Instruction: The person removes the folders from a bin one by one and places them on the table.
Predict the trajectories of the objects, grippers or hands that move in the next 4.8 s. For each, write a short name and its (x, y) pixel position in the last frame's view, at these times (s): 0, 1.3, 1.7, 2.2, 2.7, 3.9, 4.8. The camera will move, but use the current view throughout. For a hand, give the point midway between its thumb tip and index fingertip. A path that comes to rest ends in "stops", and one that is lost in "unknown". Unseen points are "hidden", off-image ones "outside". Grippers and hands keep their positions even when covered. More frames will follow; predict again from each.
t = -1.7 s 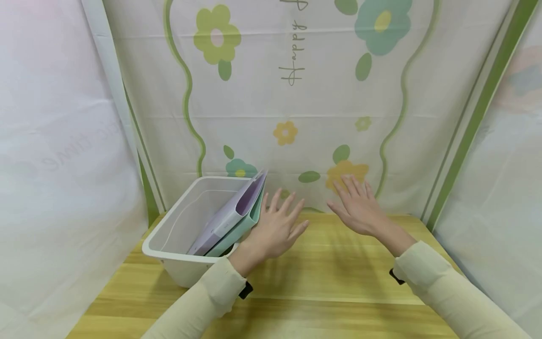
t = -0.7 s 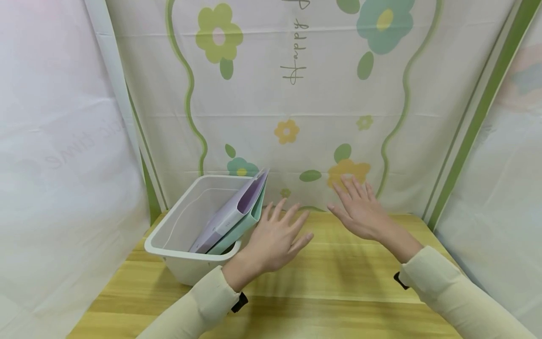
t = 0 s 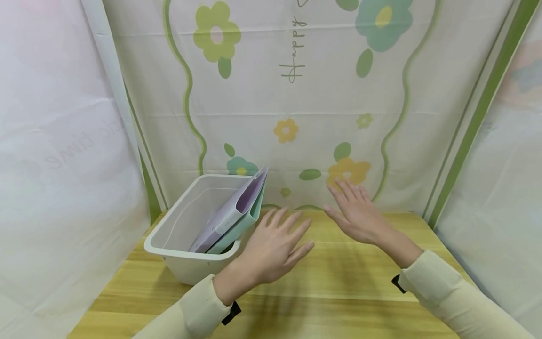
left hand: (312, 235) (289, 248) (273, 246) (250, 240) (226, 237) (201, 248) (190, 263)
right hand: (328, 197) (310, 204) (302, 207) (292, 210) (283, 211) (256, 213) (246, 208)

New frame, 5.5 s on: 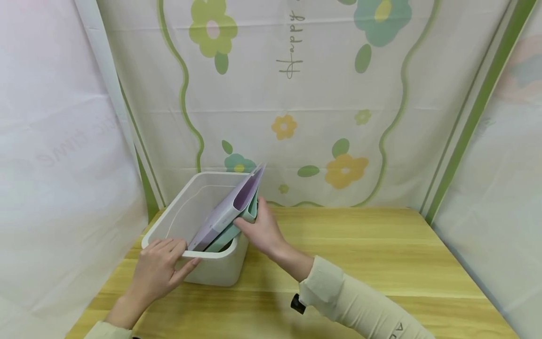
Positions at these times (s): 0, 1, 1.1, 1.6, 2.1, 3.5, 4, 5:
mint green folder: (233, 229) (233, 224) (233, 223) (233, 219) (235, 214) (240, 206) (241, 202) (252, 194)
right hand: (240, 208) (241, 199) (241, 199) (241, 204) (245, 198) (249, 197) (253, 194) (272, 180)

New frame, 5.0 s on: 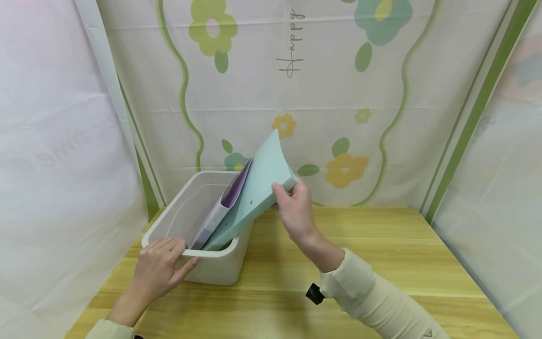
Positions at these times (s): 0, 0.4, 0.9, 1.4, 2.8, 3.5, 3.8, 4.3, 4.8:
mint green folder: (256, 191) (258, 190) (261, 188) (266, 187) (275, 184) (280, 180) (282, 179) (288, 178) (292, 177)
right hand: (273, 179) (277, 175) (283, 173) (290, 171) (308, 158) (319, 152) (322, 151) (329, 149) (334, 148)

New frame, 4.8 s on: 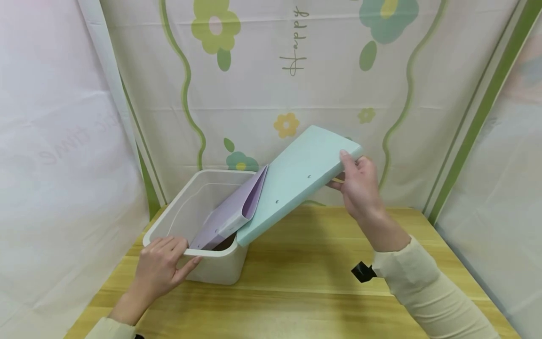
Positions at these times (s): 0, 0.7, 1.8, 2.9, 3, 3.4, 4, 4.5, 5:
mint green folder: (296, 178) (301, 177) (315, 177) (331, 179) (334, 181) (339, 186) (336, 193) (330, 202) (321, 212)
right hand: (339, 148) (347, 147) (367, 144) (390, 144) (391, 145) (394, 150) (392, 154) (385, 160) (373, 166)

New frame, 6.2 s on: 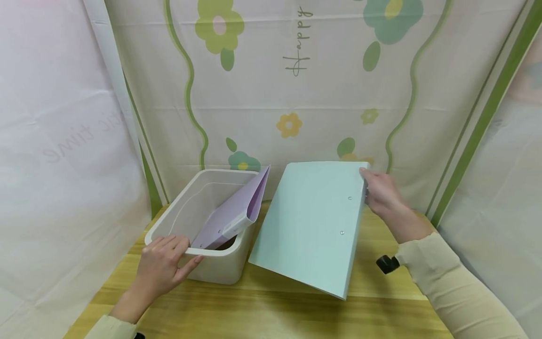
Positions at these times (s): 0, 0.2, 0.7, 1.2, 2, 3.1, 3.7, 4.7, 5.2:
mint green folder: (313, 223) (311, 224) (311, 227) (311, 228) (308, 228) (303, 233) (300, 236) (298, 242) (298, 245)
right hand: (361, 170) (359, 170) (355, 171) (354, 173) (353, 176) (344, 184) (341, 188) (336, 196) (335, 199)

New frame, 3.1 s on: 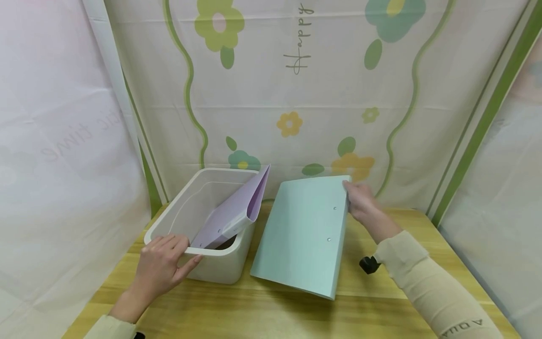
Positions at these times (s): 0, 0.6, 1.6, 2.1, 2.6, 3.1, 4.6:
mint green folder: (303, 233) (301, 235) (298, 242) (298, 244) (298, 248) stops
right hand: (345, 183) (342, 187) (336, 196) (336, 198) (334, 204) (334, 210) (331, 204)

